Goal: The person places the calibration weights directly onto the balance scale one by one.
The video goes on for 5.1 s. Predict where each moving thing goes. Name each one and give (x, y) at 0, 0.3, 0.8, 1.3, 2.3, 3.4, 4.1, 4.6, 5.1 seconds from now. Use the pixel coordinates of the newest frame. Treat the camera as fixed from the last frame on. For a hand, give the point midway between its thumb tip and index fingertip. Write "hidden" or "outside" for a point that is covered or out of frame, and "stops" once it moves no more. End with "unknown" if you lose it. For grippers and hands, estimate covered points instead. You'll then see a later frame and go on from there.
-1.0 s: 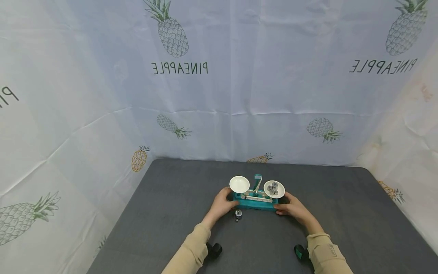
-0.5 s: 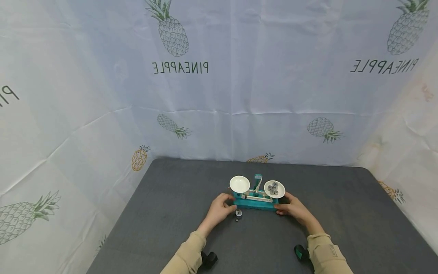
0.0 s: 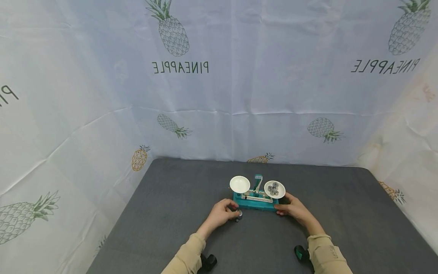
large silver calibration weight: (240, 214) (239, 214) (239, 213) (239, 213) (237, 204) (241, 181) stops
left hand: (239, 213) (240, 216) (240, 217) (241, 216) (239, 208) (243, 183) (243, 182) (243, 181) (239, 180)

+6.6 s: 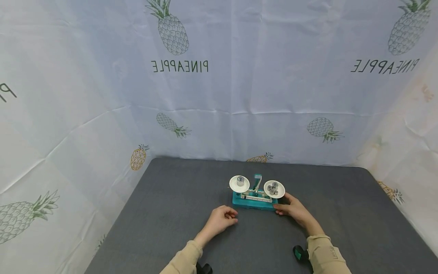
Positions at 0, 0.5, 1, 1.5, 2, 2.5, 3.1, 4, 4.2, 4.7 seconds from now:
small silver calibration weight: (237, 221) (237, 221) (237, 221) (236, 216) (232, 194) (236, 186) stops
left hand: (238, 221) (237, 223) (237, 223) (237, 216) (234, 196) (237, 186) (238, 187) (239, 188) (237, 187) (233, 187)

